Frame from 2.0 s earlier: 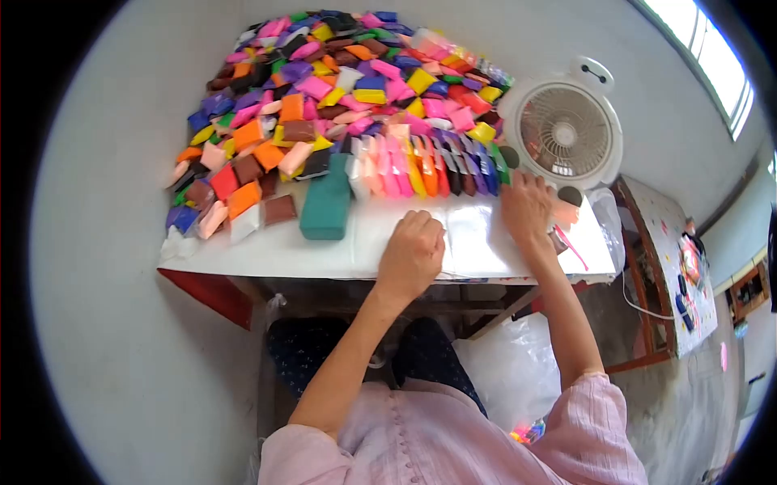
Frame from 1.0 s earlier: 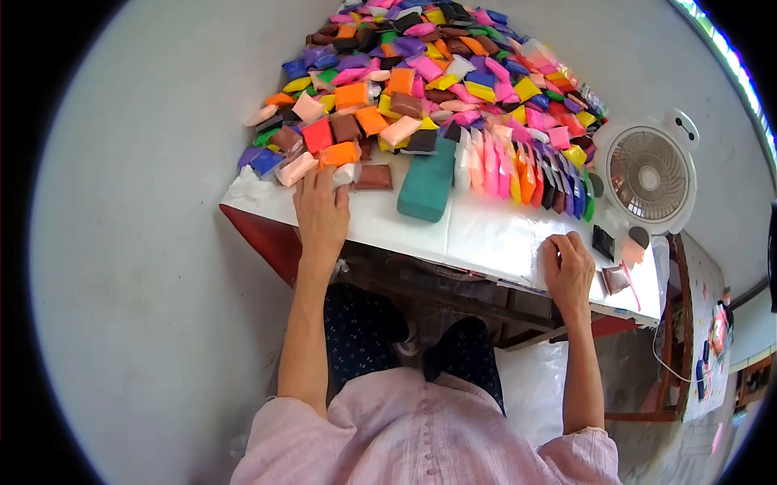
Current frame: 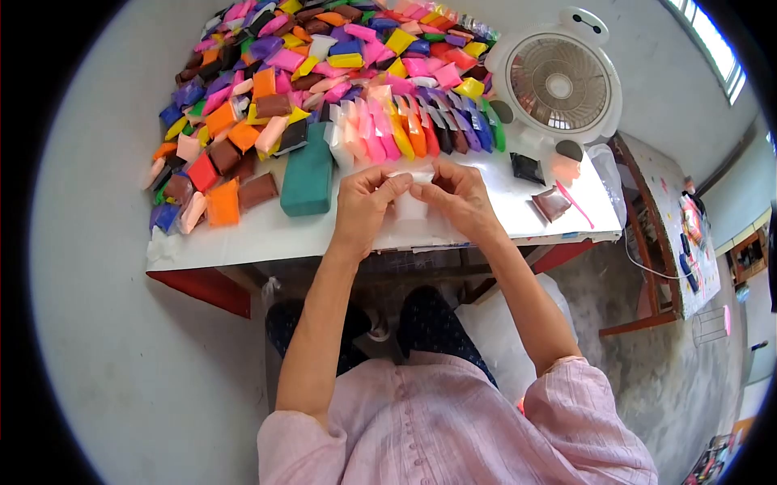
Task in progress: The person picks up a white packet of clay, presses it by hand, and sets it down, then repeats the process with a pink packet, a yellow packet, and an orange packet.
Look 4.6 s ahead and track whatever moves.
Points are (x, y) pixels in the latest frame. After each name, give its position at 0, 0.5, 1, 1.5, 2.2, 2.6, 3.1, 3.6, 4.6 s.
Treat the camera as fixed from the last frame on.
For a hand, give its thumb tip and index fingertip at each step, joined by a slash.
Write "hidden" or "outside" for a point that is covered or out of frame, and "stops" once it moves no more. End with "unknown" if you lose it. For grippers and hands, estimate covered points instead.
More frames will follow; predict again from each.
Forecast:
white clay packet: (412, 199) (409, 195) (410, 202) (414, 206) (414, 207) (412, 208) (413, 212) (418, 222) (412, 209)
left hand: (405, 179)/(410, 182) (396, 175)/(401, 184) (401, 183)/(407, 182) (404, 186)/(408, 182) (404, 186)/(408, 183) (402, 186)/(407, 190) (403, 185)/(404, 199) (414, 188)/(411, 205) (393, 186)/(393, 192)

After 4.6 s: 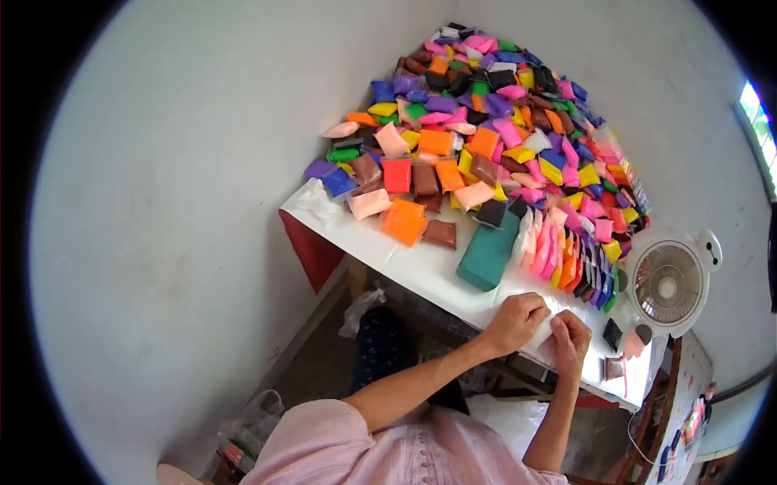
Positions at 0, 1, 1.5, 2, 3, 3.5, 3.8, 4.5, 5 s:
white clay packet: (544, 330) (543, 337) (556, 323) (560, 324) (560, 328) (560, 326) (563, 329) (522, 268) (514, 263)
left hand: (546, 310)/(541, 312) (544, 310)/(541, 314) (555, 332)/(561, 305) (554, 334)/(562, 306) (542, 337)/(543, 328) (543, 335)/(543, 332) (541, 338)/(542, 335) (493, 283)/(488, 256) (495, 286)/(486, 258)
right hand: (554, 319)/(554, 329) (553, 322)/(554, 330) (571, 312)/(564, 313) (561, 319)/(563, 318) (579, 328)/(585, 326) (555, 344)/(563, 348) (552, 349)/(559, 354) (512, 281)/(530, 277) (508, 284)/(526, 269)

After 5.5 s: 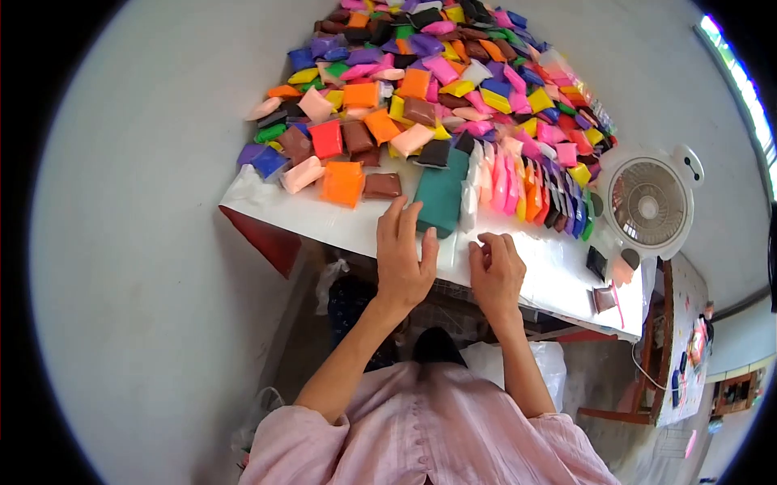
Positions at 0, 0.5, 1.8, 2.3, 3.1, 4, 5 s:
peach clay packet: (302, 173) (308, 171) (505, 255) (501, 261) (504, 262) (514, 258) (514, 259)
left hand: (430, 230)/(420, 205) (303, 190)/(302, 167) (507, 258)/(509, 252) (510, 251)/(512, 255) (507, 269)/(504, 265) (519, 264)/(515, 241) (525, 258)/(524, 249)
right hand: (475, 247)/(483, 240) (474, 247)/(477, 245) (507, 264)/(512, 262) (509, 267)/(514, 269) (515, 266)/(519, 262) (536, 273)/(554, 258) (539, 263)/(534, 260)

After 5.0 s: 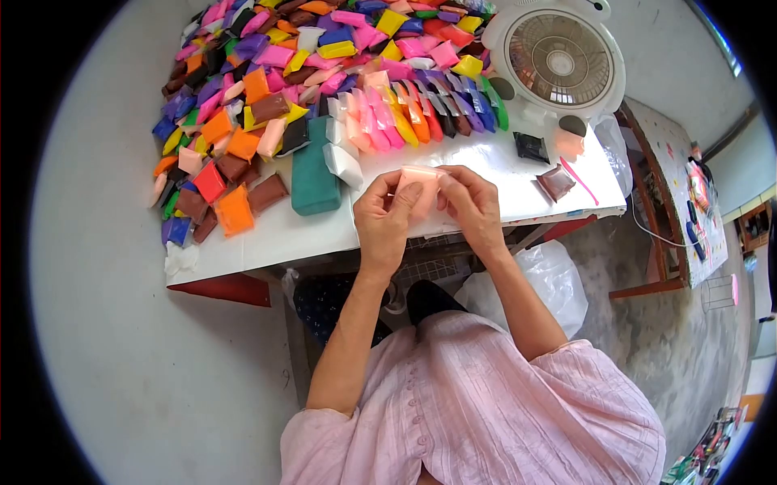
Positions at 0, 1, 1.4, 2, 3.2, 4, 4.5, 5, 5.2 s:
left hand: (417, 186)/(415, 177) (417, 186)/(420, 182) (422, 179)/(425, 184) (407, 172)/(413, 180) (424, 194)/(425, 190) (417, 221)/(411, 216) (415, 219)/(414, 221) (409, 220)/(405, 208) (404, 218)/(401, 206)
right hand: (437, 182)/(433, 182) (428, 185)/(439, 199) (437, 180)/(444, 196) (432, 184)/(436, 197) (430, 182)/(433, 184) (448, 221)/(458, 215) (451, 217)/(458, 215) (449, 200)/(457, 197) (434, 188)/(437, 194)

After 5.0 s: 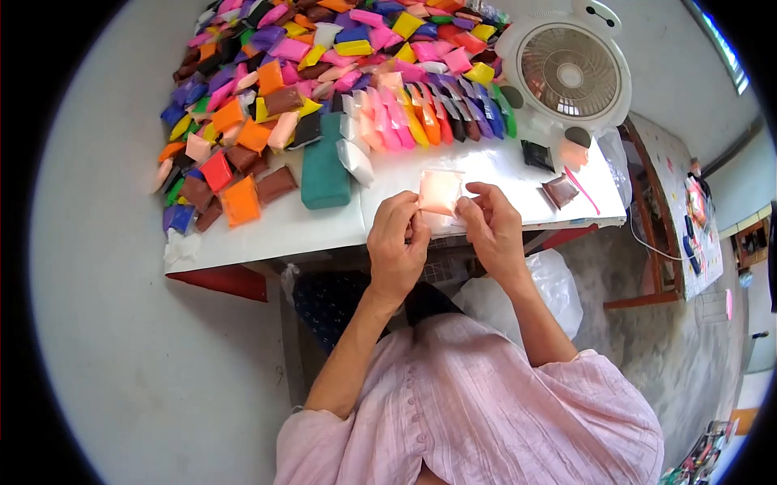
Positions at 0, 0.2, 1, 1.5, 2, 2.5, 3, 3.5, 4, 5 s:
peach clay packet: (439, 193) (437, 187) (367, 162) (367, 157) (366, 156) (371, 160) stops
left hand: (419, 219)/(417, 206) (415, 216)/(414, 204) (367, 214)/(366, 198) (367, 213)/(365, 199) (370, 205)/(369, 190) (293, 198)/(295, 184) (202, 158)/(203, 151) (206, 103)/(201, 93) (245, 75)/(245, 65) (290, 79)/(295, 72)
right hand: (460, 201)/(466, 199) (447, 188)/(449, 195) (380, 181)/(385, 165) (383, 178)/(389, 159) (379, 177)/(388, 168) (402, 195)/(404, 185) (401, 195)/(401, 188) (397, 195)/(399, 190) stops

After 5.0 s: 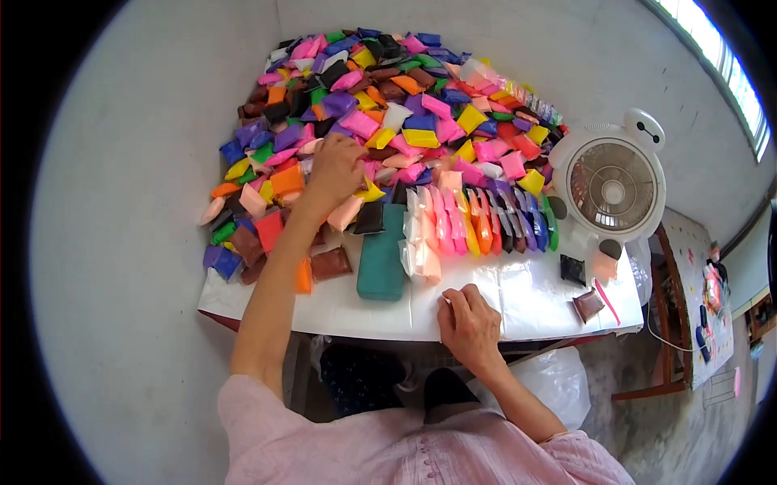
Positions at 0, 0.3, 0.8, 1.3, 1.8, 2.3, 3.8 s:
pink clay packet: hidden hidden hidden hidden hidden (353, 172) (526, 183)
left hand: (359, 161)/(365, 154) (388, 172)/(391, 165) (326, 165)/(332, 162) (417, 175)/(402, 169) (405, 174)/(396, 168) (399, 167)/(396, 164) (332, 237)/(334, 225)
right hand: (444, 303)/(449, 298) (444, 303)/(450, 299) (444, 303)/(449, 299) (444, 302)/(449, 299) (443, 304)/(450, 300) (443, 305)/(451, 303) (512, 202)/(528, 193)

